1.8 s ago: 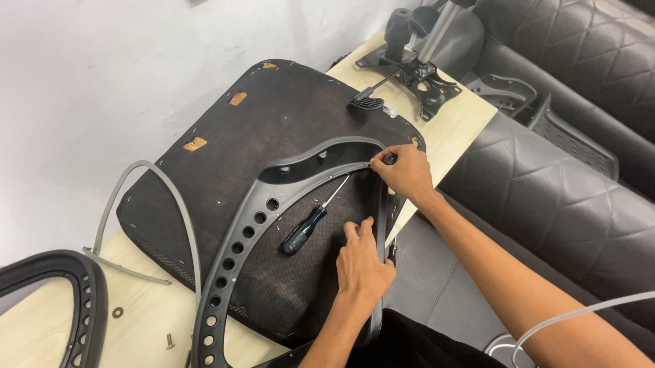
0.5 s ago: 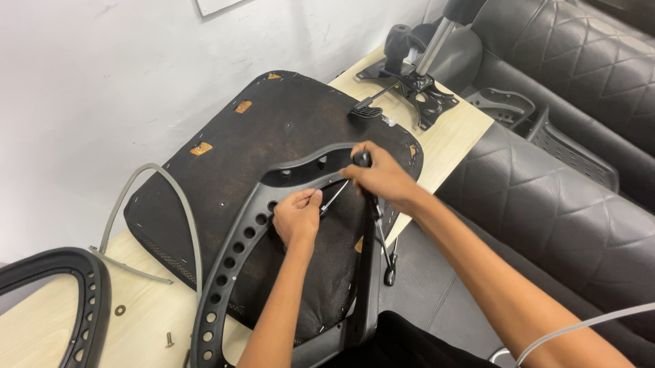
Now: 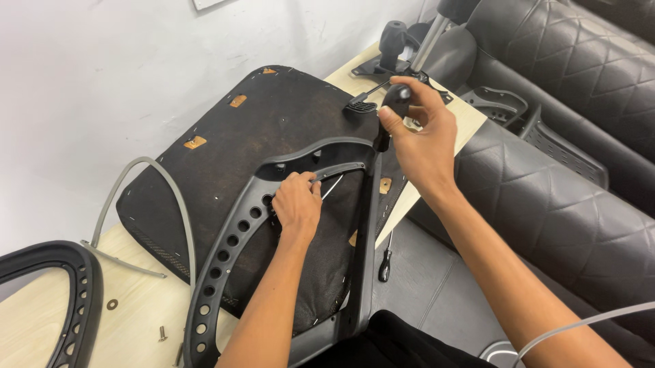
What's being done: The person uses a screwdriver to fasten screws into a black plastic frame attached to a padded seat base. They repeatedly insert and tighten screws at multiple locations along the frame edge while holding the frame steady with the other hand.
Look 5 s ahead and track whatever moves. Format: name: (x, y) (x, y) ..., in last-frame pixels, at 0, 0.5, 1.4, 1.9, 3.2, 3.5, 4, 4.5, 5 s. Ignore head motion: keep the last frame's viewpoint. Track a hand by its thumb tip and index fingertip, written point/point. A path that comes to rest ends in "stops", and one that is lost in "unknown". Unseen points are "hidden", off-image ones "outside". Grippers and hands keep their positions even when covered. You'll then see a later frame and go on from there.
black-handled screwdriver: (390, 117) (363, 136) (352, 136) (344, 135) (357, 151) stops
left hand: (317, 183)/(311, 176) (320, 183)/(315, 172) (323, 183)/(320, 179) (327, 184)/(320, 178) (326, 186)/(321, 184) stops
right hand: (381, 114)/(392, 83) (363, 129)/(377, 102) (341, 136)/(356, 109) (348, 146)/(341, 113) (379, 162)/(360, 133) stops

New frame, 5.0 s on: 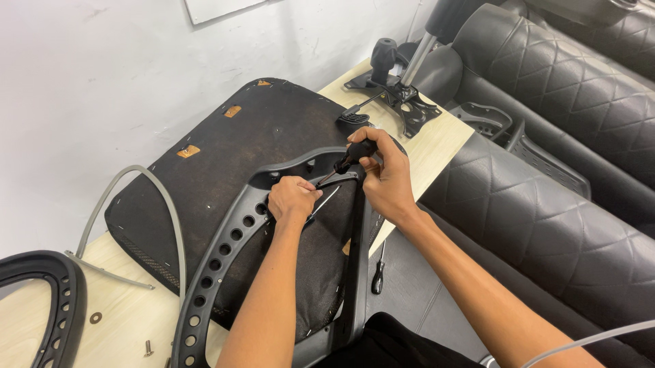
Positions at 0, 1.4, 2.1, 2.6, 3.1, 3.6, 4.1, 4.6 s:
black-handled screwdriver: (350, 158) (320, 155) (317, 145) (330, 146) (334, 150) (334, 151) (329, 153) (343, 132)
right hand: (373, 168)/(353, 141) (312, 115)/(319, 153) (317, 90)/(316, 121) (327, 88)/(335, 124) (322, 130)/(349, 139) (319, 137)/(332, 135) (316, 144)/(317, 141) (329, 130)/(342, 113)

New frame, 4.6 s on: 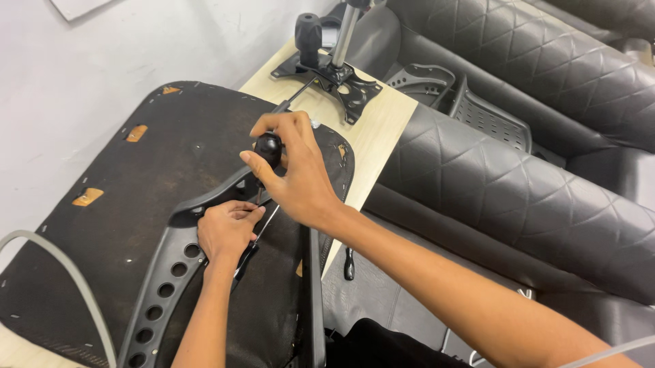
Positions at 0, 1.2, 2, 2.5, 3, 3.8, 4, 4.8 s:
black-handled screwdriver: (267, 158) (249, 149) (250, 151) (254, 153) (258, 154) (254, 145) (256, 142) (253, 155)
left hand: (263, 211)/(256, 213) (261, 203)/(254, 206) (262, 203)/(257, 206) (263, 204)/(258, 206) (264, 203)/(257, 207) (264, 200)/(256, 195) stops
right hand: (248, 160)/(260, 134) (242, 140)/(228, 118) (246, 144)/(231, 127) (239, 140)/(233, 132) (240, 140)/(232, 135) (236, 153)/(228, 138) (242, 150)/(242, 132) (240, 160)/(228, 139)

